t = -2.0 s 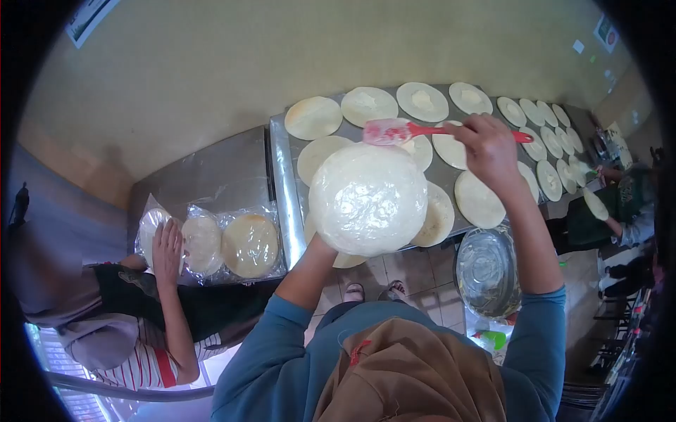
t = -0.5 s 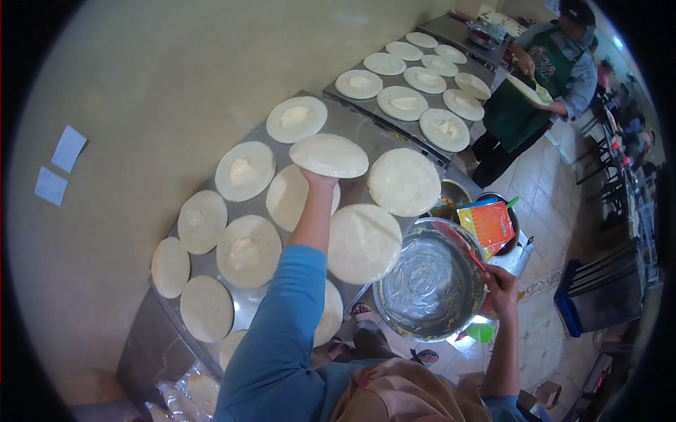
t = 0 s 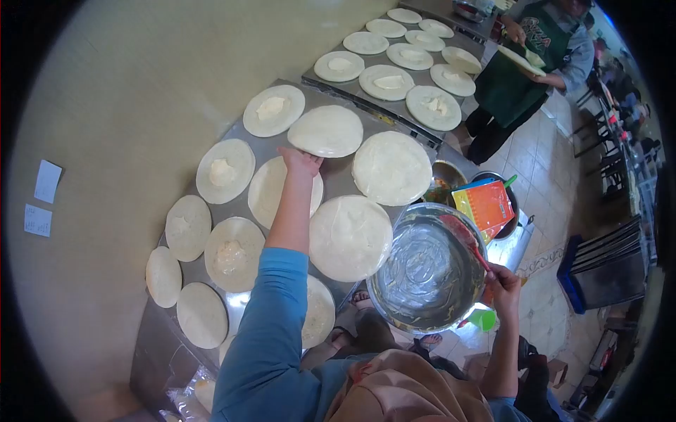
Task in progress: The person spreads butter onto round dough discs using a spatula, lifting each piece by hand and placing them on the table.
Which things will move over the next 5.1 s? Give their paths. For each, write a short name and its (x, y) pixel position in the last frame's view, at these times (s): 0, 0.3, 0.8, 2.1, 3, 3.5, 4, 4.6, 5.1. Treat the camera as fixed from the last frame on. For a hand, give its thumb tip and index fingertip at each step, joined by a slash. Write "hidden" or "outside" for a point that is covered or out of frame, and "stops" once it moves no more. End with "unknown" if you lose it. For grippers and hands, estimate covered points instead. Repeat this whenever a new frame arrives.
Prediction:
red spatula: (478, 254) (475, 250) (424, 213) (477, 209) (327, 224) (317, 297) (310, 336) (320, 322) (363, 335)
round dough disc: (316, 311) (316, 311) (316, 311) (316, 311) (316, 311) (316, 311) (295, 303) (300, 324) (319, 318)
left hand: (277, 146)/(304, 136) (282, 134)/(307, 135) (223, 209)/(235, 209) (329, 141)/(333, 145) (217, 301)/(232, 282) (264, 353)/(276, 343) (262, 337)/(286, 327) (272, 325)/(284, 311) (301, 324)/(331, 316)
right hand: (488, 273)/(486, 265) (485, 269)/(483, 261) (445, 237)/(443, 226) (484, 228)/(482, 218) (354, 245)/(348, 231) (339, 306)/(329, 294) (337, 343)/(322, 331) (349, 328)/(332, 318) (389, 353)/(376, 336)

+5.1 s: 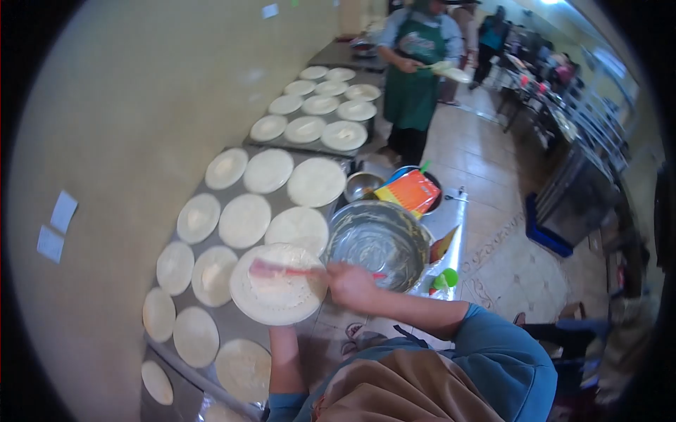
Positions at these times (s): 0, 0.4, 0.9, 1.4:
red spatula: (306, 272) (376, 269) (440, 300) (524, 338)
round dough disc: (279, 284) (354, 264) (424, 261) (506, 276)
left hand: (265, 287)/(285, 273) (328, 259)/(350, 245) (414, 250)/(438, 247) (507, 265)/(525, 271)
right hand: (334, 287)/(315, 269) (404, 297)/(389, 277) (463, 327)/(458, 307) (529, 361)/(537, 343)

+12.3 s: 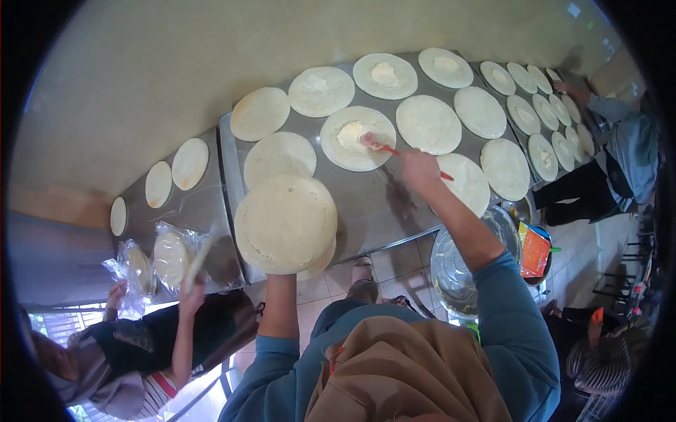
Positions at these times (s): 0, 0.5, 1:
red spatula: (397, 153) (418, 170) (460, 276)
right hand: (409, 164)/(409, 162) (436, 186)/(427, 189) (483, 290)/(479, 279)

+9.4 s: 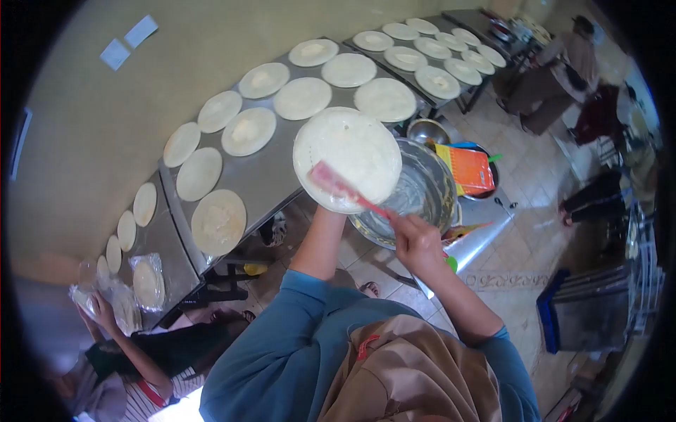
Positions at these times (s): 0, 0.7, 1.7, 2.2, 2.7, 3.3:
red spatula: (370, 206) (266, 175) (267, 118) (226, 167) (241, 194) (258, 207)
round dough disc: (346, 160) (272, 174) (211, 205) (237, 178) (230, 192) (238, 194)
left hand: (312, 153)/(347, 133) (242, 165)/(258, 146) (192, 208)/(203, 188) (201, 194)/(216, 163) (201, 199)/(215, 174) (206, 200)/(220, 174)
right hand: (402, 229)/(389, 213) (298, 174)/(281, 165) (282, 111)/(284, 112) (254, 152)/(240, 150) (270, 180)/(248, 181) (286, 189)/(269, 187)

